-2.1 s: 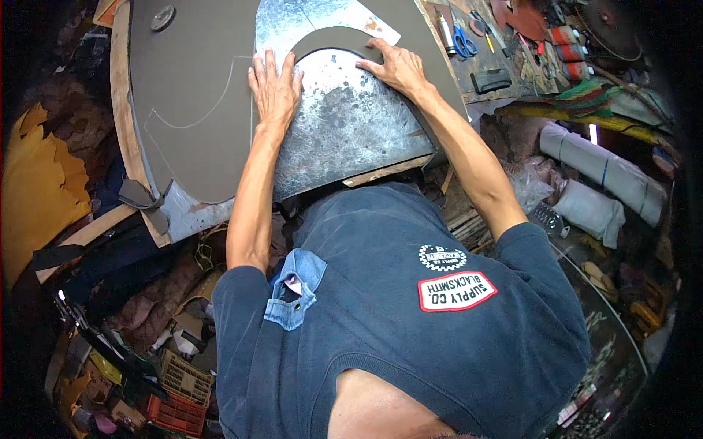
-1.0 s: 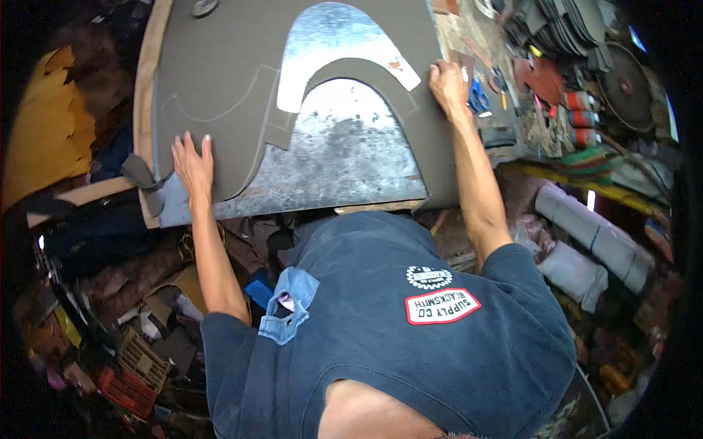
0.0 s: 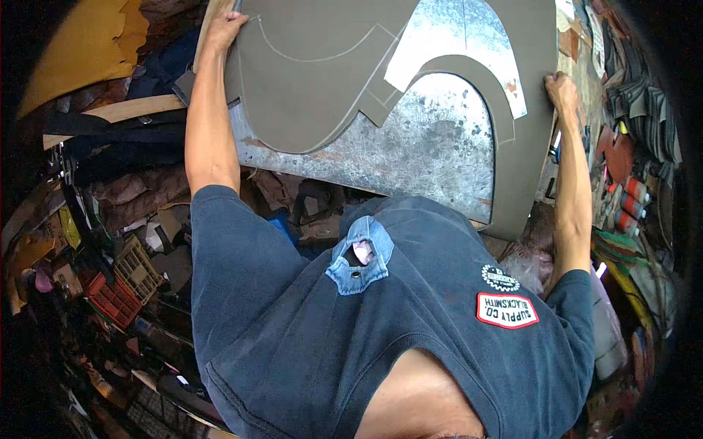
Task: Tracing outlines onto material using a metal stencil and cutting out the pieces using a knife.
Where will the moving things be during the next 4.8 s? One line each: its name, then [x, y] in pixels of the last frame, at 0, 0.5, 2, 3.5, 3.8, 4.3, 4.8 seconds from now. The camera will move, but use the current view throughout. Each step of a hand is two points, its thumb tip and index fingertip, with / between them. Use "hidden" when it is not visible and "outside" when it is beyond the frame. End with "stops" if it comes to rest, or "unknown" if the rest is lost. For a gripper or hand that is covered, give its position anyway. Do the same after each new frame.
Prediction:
large grey-brown material sheet: [357, 33] [351, 37] [401, 4] [311, 5] stops
slim cutting knife: hidden hidden hidden [296, 67] [269, 41] [269, 40] [260, 34]
left hand: [249, 16]/[240, 18] [257, 13]/[243, 10] [395, 88]/[373, 48] [261, 34]/[263, 15] stops
right hand: [549, 74]/[555, 77] [554, 74]/[560, 81] [508, 42]/[525, 34] [292, 74]/[298, 52] [267, 47]/[273, 33] [266, 42]/[270, 31] [262, 38]/[266, 31]

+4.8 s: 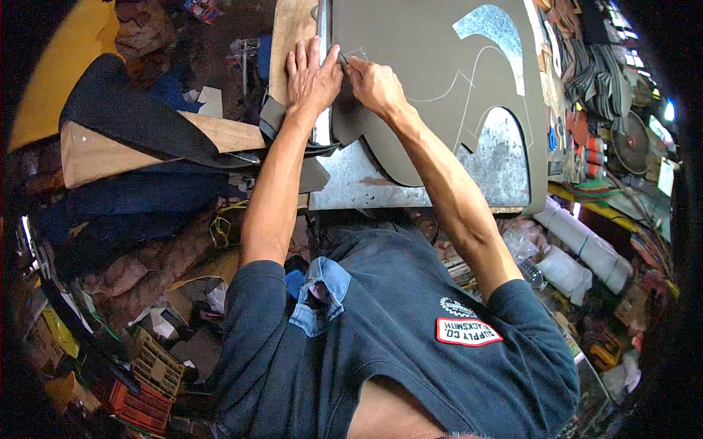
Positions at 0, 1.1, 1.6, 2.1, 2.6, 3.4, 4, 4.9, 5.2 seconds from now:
slim cutting knife: [346, 67] [364, 122] [372, 154] [407, 192] [413, 184] [402, 60] [345, 54] [364, 46] [368, 44]
grey-brown offcut strip: hidden hidden [347, 114] [347, 114] [310, 78] [289, 35] stops
left hand: [338, 67]/[336, 45] [338, 65]/[337, 43] [338, 63]/[337, 41] [349, 100]/[331, 64] [283, 69]/[278, 67] [340, 66]/[329, 50] [331, 65]/[324, 57] stops
right hand: [353, 71]/[350, 65] [370, 135]/[370, 125] [382, 172]/[381, 159] [411, 204]/[409, 190] [419, 197]/[417, 182] [412, 66]/[399, 54] [355, 53]/[343, 51] [371, 44]/[361, 41] [375, 42]/[366, 40]

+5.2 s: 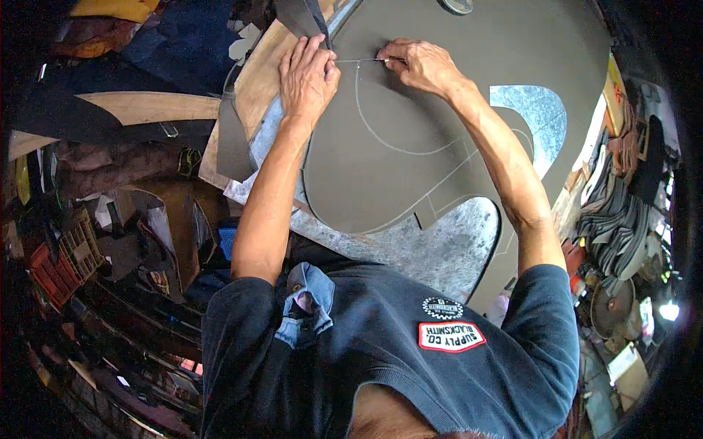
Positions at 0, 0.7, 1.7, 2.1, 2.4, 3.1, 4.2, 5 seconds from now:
slim cutting knife: [382, 59] [369, 75] [366, 106] [377, 137] [381, 139] [410, 151] [460, 135] [476, 120]
left hand: [330, 63]/[330, 55] [358, 56]/[371, 41] [361, 60]/[371, 56] [356, 61]/[368, 54] [375, 152]/[381, 112] [402, 167]/[397, 114] unknown
right hand: [391, 61]/[384, 54] [370, 87]/[379, 73] [368, 119]/[370, 111] [386, 153]/[386, 142] [388, 150]/[386, 141] [425, 160]/[419, 151] [468, 139]/[460, 133] [481, 125]/[475, 119]

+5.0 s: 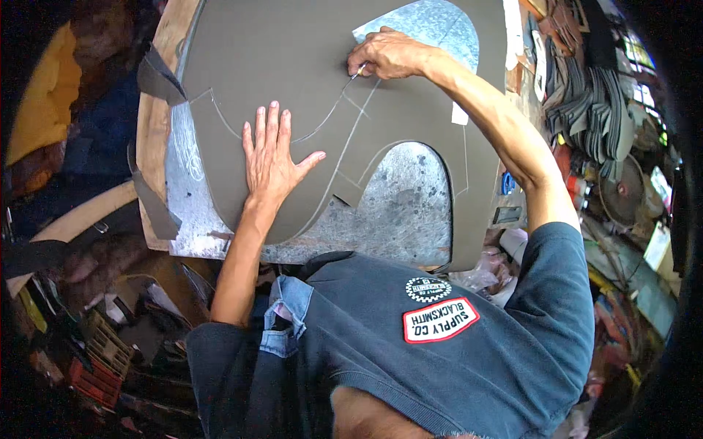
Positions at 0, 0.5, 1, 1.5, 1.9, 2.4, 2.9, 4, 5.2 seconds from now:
slim cutting knife: [359, 70] [354, 99] [356, 102] [373, 116] [383, 119] [363, 124] [362, 122] [330, 202] [312, 242]
left hand: [320, 155]/[287, 110] [341, 96]/[343, 75] [338, 95]/[342, 87] [338, 95]/[341, 89] [345, 97]/[348, 89] [362, 109]/[377, 100] [364, 110]/[375, 110] [322, 190]/[337, 188] [269, 230]/[262, 245]
right hand: [367, 72]/[359, 70] [364, 109]/[361, 98] [368, 111]/[364, 103] [385, 124]/[381, 115] [390, 125]/[387, 117] [361, 136]/[371, 126] [361, 129]/[367, 123] [323, 214]/[331, 207] [303, 244]/[315, 234]

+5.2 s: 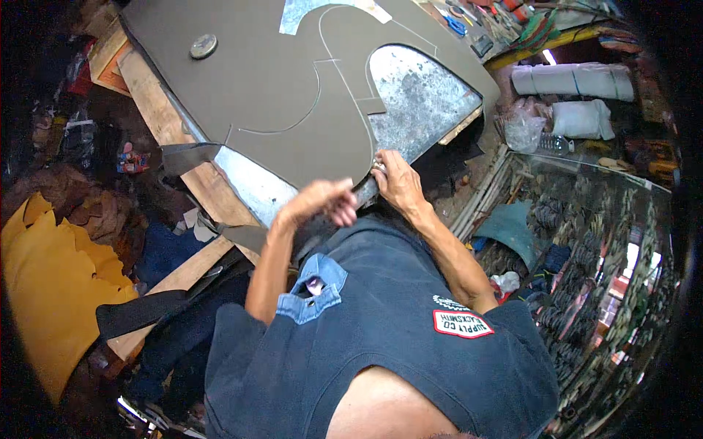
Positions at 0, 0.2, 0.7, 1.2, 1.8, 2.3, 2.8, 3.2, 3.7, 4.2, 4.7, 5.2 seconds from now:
slim cutting knife: [379, 165] [364, 159] [372, 182] [400, 191] [556, 33] outside outside outside [450, 4] [408, 96] [354, 110] [403, 109]
curved grey-brown cut panel: [319, 148] [311, 137] [313, 143] [330, 168] [480, 28] outside outside outside outside stops
left hand: [343, 178]/[350, 200] [327, 176]/[356, 189] [318, 172]/[335, 170] [363, 203]/[367, 198] [433, 136]/[427, 132] [389, 76]/[379, 62] [390, 85]/[378, 71] [389, 86]/[378, 72] [396, 75]/[386, 64] [346, 117]/[334, 108] [348, 116]/[343, 108] [345, 116]/[342, 109]
right hand: [375, 173]/[375, 158] [365, 166]/[371, 146] [359, 157]/[361, 174] [384, 170]/[383, 170] [529, 29]/[518, 14] outside outside outside outside [416, 101]/[400, 90] [370, 111]/[357, 107] [414, 110]/[402, 106]

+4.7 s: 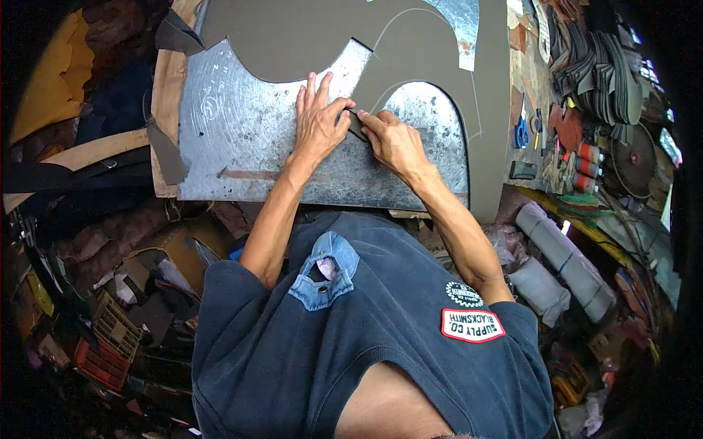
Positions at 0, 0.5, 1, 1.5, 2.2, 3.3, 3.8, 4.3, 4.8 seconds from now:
large grey-brown material sheet: [324, 22] [324, 22] [324, 22] [324, 22] outside outside stops
slim cutting knife: [356, 114] [400, 156] [411, 164] [406, 285] [454, 44] [372, 44] [372, 41] [389, 17] [404, 9]
left hand: [347, 114]/[350, 104] [345, 111]/[350, 103] [339, 106]/[348, 97] [362, 111]/[357, 88] [376, 62]/[354, 36] [371, 56]/[351, 37] [370, 59]/[350, 40] unknown
right hand: [369, 130]/[362, 115] [408, 166]/[402, 152] [412, 188]/[410, 166] [416, 276]/[412, 275] [450, 52]/[474, 33] [386, 40]/[373, 38] [382, 35]/[372, 34] [397, 15]/[387, 14] [412, 7]/[403, 4]

